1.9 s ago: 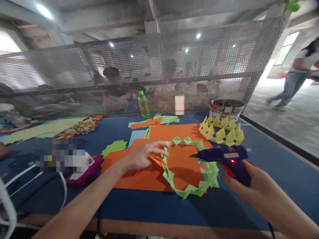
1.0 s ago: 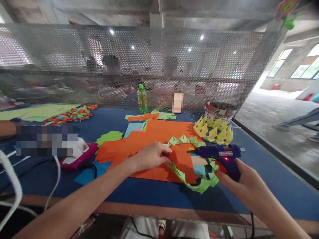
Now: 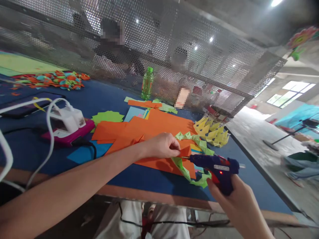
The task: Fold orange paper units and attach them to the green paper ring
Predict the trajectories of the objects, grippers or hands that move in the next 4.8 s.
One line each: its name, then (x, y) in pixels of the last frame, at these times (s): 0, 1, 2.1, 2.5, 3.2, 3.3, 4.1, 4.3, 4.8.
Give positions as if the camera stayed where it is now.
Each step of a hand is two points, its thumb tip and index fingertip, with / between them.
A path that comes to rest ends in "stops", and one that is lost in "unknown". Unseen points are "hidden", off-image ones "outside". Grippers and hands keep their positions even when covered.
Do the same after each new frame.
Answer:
blue hot glue gun: (218, 167) (225, 170) (217, 170) (215, 170) (215, 170) (215, 171) (259, 176) (266, 179) (270, 185)
green folded paper ring: (193, 159) (193, 154) stops
folded orange paper unit: (185, 152) (189, 157) (187, 157) (187, 156) (187, 155) (188, 155) (183, 160) (183, 161) (181, 158)
left hand: (177, 154)/(178, 158) (183, 160)/(184, 162) (184, 158)/(179, 165) (183, 158)/(180, 166) (184, 157)/(178, 165) (185, 157)/(178, 165) (185, 169)/(186, 165) (186, 170)/(185, 168) (184, 165)/(182, 167)
right hand: (210, 180)/(219, 189) (209, 176)/(211, 179) (217, 179)/(217, 182) (219, 178)/(220, 183) (220, 179)/(219, 183) (220, 179)/(219, 183) (243, 185)/(249, 194) (247, 189)/(255, 198) (251, 192)/(256, 198)

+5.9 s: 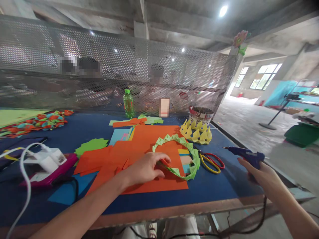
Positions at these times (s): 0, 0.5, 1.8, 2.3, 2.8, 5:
green folded paper ring: (176, 157) (179, 156) (166, 140) (164, 141) (164, 143) (166, 143)
folded orange paper unit: (165, 163) (165, 159) (155, 142) (154, 143) (155, 145) hidden
left hand: (163, 174)/(170, 166) (158, 160)/(168, 148) (154, 142)/(154, 137) (150, 144)/(150, 137) (157, 144)/(158, 138) unknown

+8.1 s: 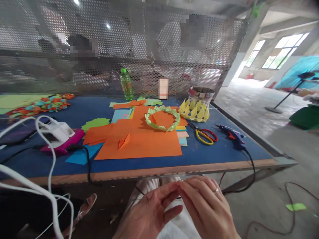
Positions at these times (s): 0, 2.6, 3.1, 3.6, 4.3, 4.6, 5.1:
blue hot glue gun: (233, 135) hidden hidden hidden (181, 102) (173, 95) (168, 101)
folded orange paper unit: (124, 141) (129, 124) (138, 119) (142, 119) (151, 116) (158, 121) (161, 125)
left hand: (154, 190)/(173, 183) (130, 124)/(133, 132) (139, 115)/(145, 117) (143, 121)/(148, 117) (155, 117)/(155, 120) (164, 124)/(160, 125) (161, 119)/(163, 126)

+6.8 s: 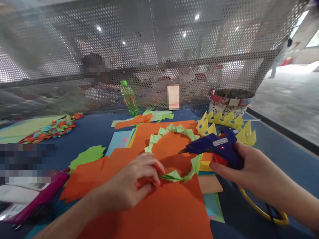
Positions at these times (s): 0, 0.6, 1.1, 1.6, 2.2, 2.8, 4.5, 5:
blue hot glue gun: (218, 145) (216, 160) (221, 181) (222, 189) (221, 189) (218, 188) hidden hidden
green folded paper ring: (173, 153) (171, 168) (177, 177) (177, 177) (176, 177) (176, 177) (177, 174) (177, 174)
folded orange paper unit: (160, 177) (162, 197) (168, 216) (166, 214) (164, 212) (164, 212) (159, 202) (159, 202)
folded orange paper unit: (149, 184) (156, 228) outside (172, 238) (171, 236) (171, 237) (122, 206) (161, 169)
left hand: (156, 185)/(158, 190) (142, 216)/(156, 222) (161, 226)/(168, 237) unknown
right hand: (212, 163)/(218, 158) (216, 174)/(219, 171) (225, 192)/(229, 191) (233, 202)/(228, 198) (235, 203)/(226, 198) (233, 199)/(231, 203) unknown

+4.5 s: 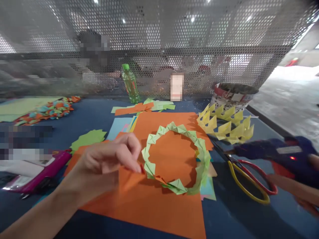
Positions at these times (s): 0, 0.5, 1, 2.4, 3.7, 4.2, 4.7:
folded orange paper unit: (160, 180) (160, 180) (160, 180) (162, 189) (161, 197) (159, 201) (167, 188)
folded orange paper unit: (130, 179) (164, 152) (170, 160) (180, 177) (183, 182) (184, 188) (181, 187)
left hand: (140, 174)/(139, 176) (169, 159)/(168, 158) (174, 166)/(173, 164) (183, 184)/(180, 179) (182, 188)/(176, 189) (190, 204)/(182, 187) unknown

